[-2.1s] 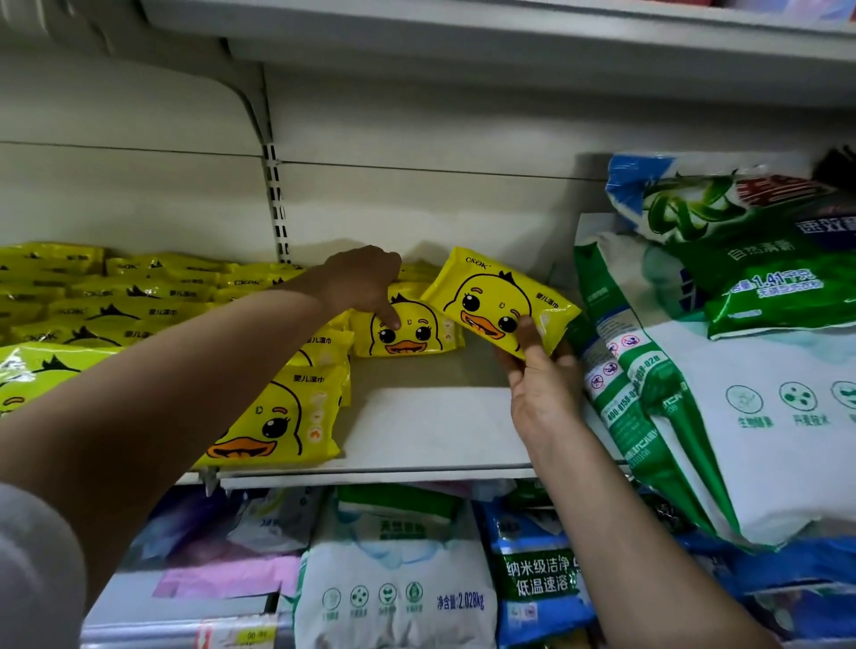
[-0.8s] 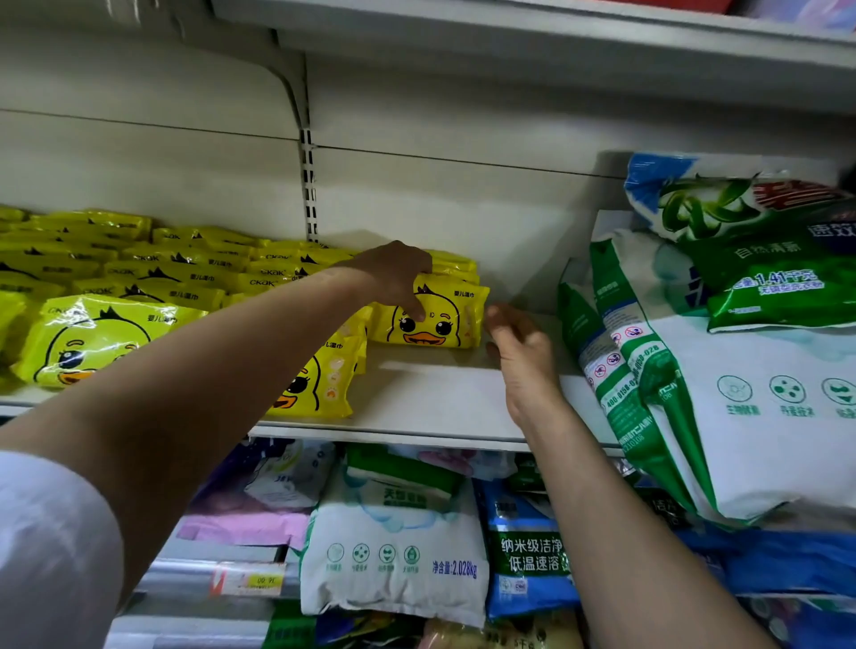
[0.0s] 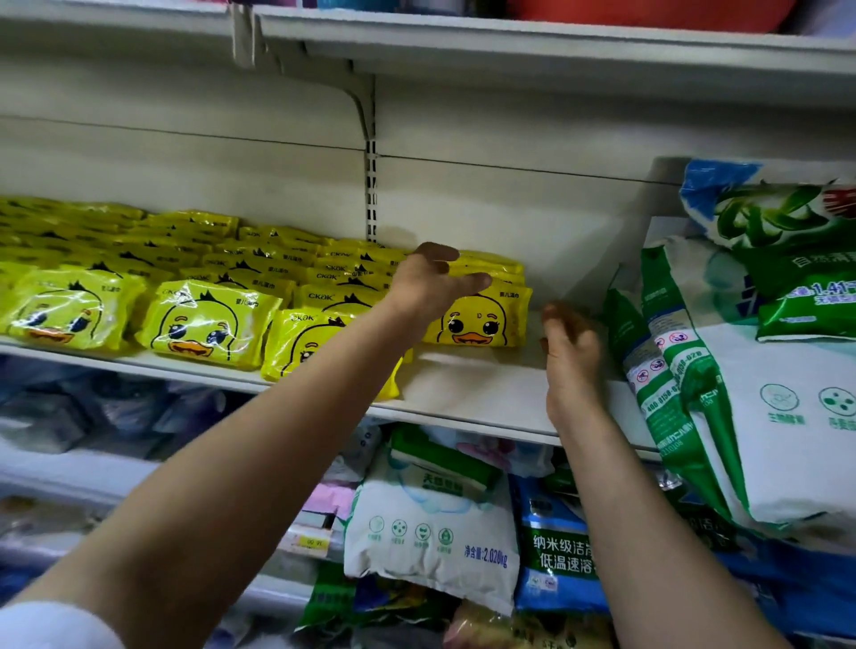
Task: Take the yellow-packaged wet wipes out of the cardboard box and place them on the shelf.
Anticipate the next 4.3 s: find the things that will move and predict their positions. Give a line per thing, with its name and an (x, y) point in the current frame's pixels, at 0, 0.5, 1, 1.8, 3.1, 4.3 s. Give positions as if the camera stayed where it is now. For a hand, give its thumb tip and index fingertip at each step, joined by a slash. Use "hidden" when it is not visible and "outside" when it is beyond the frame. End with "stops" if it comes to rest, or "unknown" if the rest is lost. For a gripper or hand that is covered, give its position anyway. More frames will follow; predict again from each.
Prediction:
left hand: (489, 280)/(458, 258) (273, 278)/(267, 271) outside outside outside outside
right hand: (546, 313)/(546, 307) (349, 282)/(366, 273) outside outside outside outside

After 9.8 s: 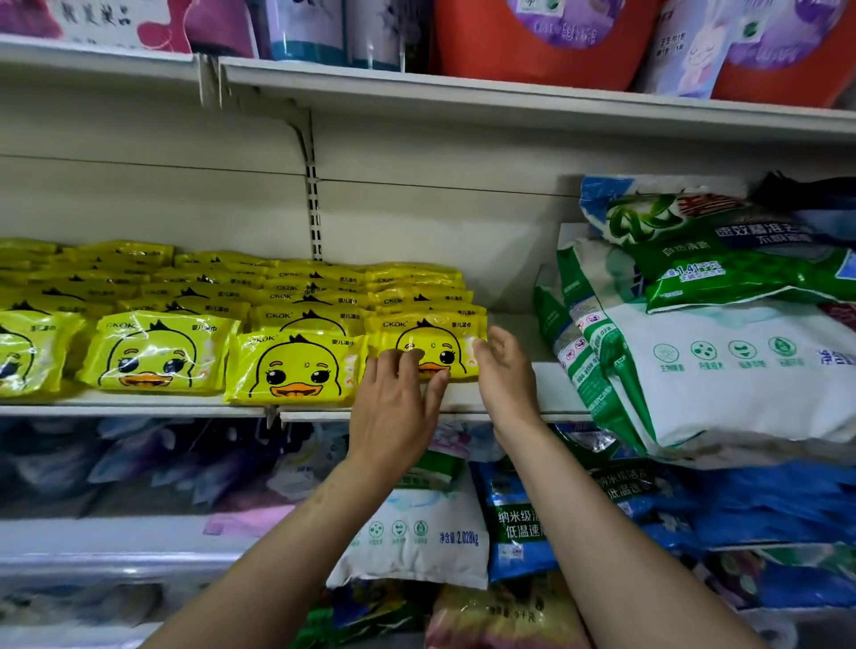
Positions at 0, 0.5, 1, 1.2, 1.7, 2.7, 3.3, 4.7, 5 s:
yellow duck wet wipes pack: (427, 344) (428, 344) (425, 328) (424, 318) (425, 324) (429, 324) (430, 322) (426, 328) (421, 327)
left hand: (440, 371)/(416, 364) (440, 374)/(417, 367) (431, 344)/(420, 362) (427, 324)/(417, 340) (417, 322)/(412, 329) (429, 329)/(417, 338) (434, 310)/(412, 297) (427, 311)/(390, 288) (430, 309)/(397, 290)
right hand: (475, 339)/(484, 328) (479, 350)/(438, 360) (481, 307)/(430, 340) (482, 302)/(432, 335) (486, 311)/(442, 334) (467, 318)/(454, 329) (485, 310)/(479, 312) (466, 299)/(499, 288) (465, 286)/(500, 280)

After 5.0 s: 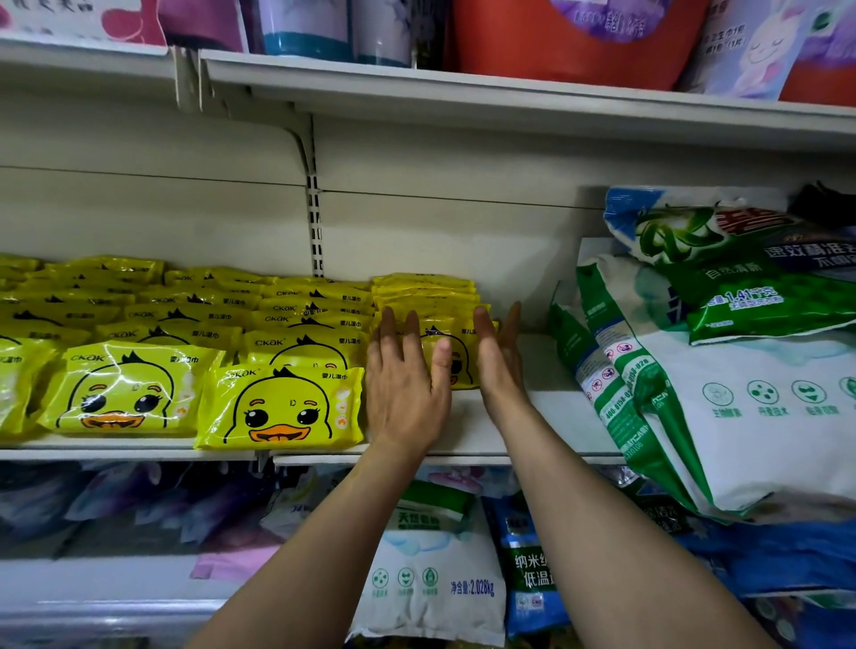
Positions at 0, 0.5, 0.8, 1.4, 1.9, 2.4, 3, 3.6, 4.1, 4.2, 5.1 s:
yellow duck wet wipes pack: (281, 407) (281, 407) (281, 407) (281, 407) (281, 407) (281, 407) (281, 407) (299, 383) (293, 370) (296, 361) (299, 350)
left hand: (444, 338)/(406, 313) (442, 341)/(412, 319) (442, 341)/(411, 318) (431, 354)/(416, 378) (437, 354)/(420, 384) (446, 362)/(426, 382) (335, 383)/(346, 375) (269, 448)/(288, 437) (275, 401)/(287, 377) (273, 385)/(290, 360) (266, 351)/(293, 359)
right hand: (480, 309)/(518, 300) (473, 310)/(508, 297) (471, 311)/(506, 297) (496, 326)/(465, 341) (477, 333)/(430, 368) (489, 334)/(449, 360) (434, 363)/(391, 375) (304, 418)/(302, 412) (311, 374)/(310, 376) (312, 363)/(315, 373) (327, 335)/(313, 358)

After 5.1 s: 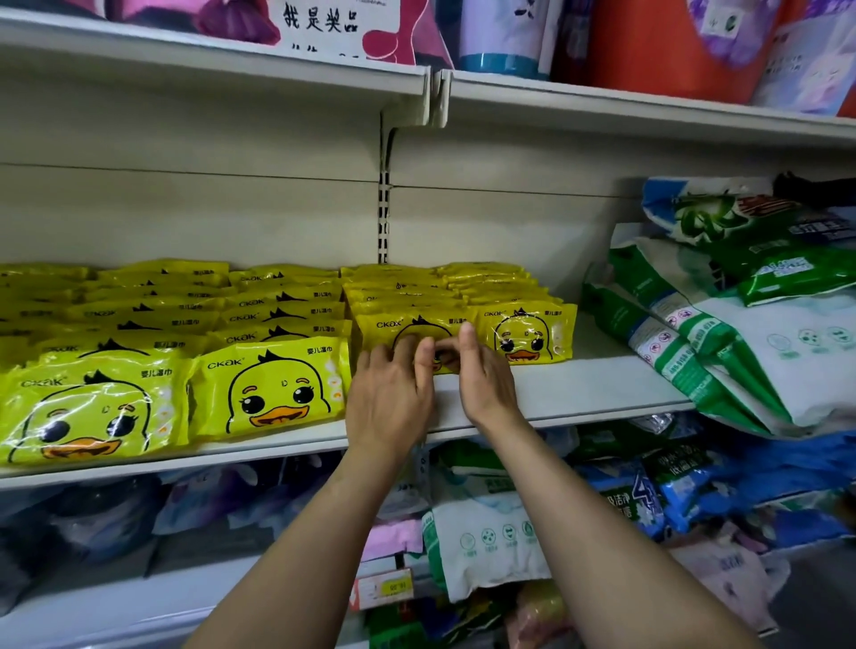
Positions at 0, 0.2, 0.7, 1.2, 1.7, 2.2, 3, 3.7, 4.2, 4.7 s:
left hand: (423, 339)/(414, 347) (424, 340)/(413, 346) (421, 340)/(411, 342) (417, 332)/(407, 335) (415, 336)/(408, 334) (414, 339)/(405, 338) (417, 341)/(392, 329) (540, 327)/(517, 329) (532, 322)/(509, 331) (539, 328)/(515, 339)
right hand: (471, 320)/(429, 345) (468, 320)/(427, 344) (461, 322)/(427, 345) (455, 323)/(428, 342) (454, 324)/(425, 345) (448, 327)/(422, 345) (444, 326)/(423, 337) (589, 317)/(543, 345) (568, 324)/(544, 344) (575, 326)/(549, 344)

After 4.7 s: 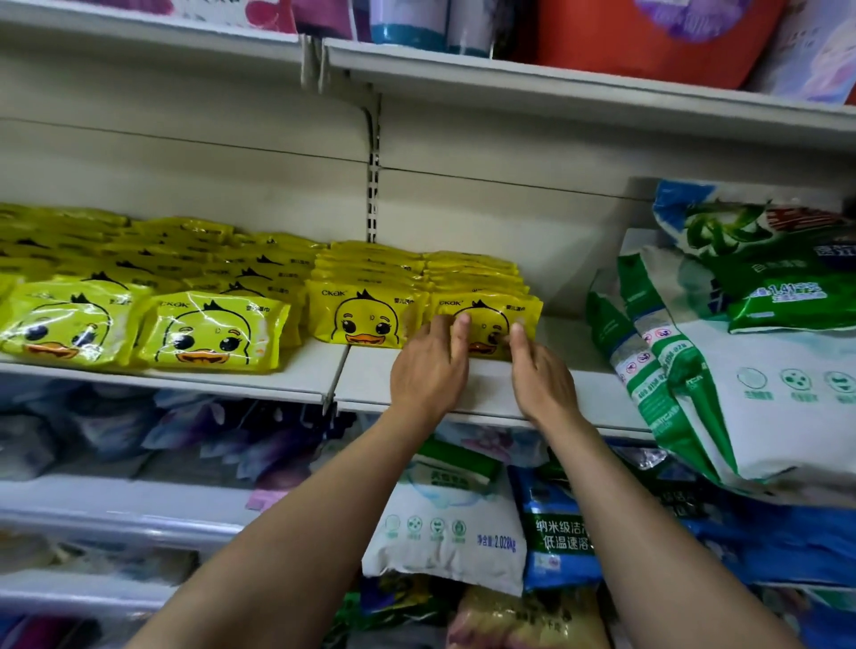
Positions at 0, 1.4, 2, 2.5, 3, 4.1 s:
yellow duck wet wipes pack: (213, 332) (208, 300) (211, 293) (213, 292) (207, 291) (189, 295)
yellow duck wet wipes pack: (70, 322) (70, 322) (45, 327) (19, 323) stops
left hand: (464, 316)/(457, 328) (176, 307)/(218, 322) (172, 279)/(208, 302) (179, 279)/(207, 293) (177, 280)/(208, 291) (117, 274)/(162, 287)
right hand: (518, 323)/(505, 341) (230, 304)/(236, 317) (230, 284)/(236, 308) (235, 288)/(249, 299) (236, 287)/(248, 297) (217, 290)/(234, 303)

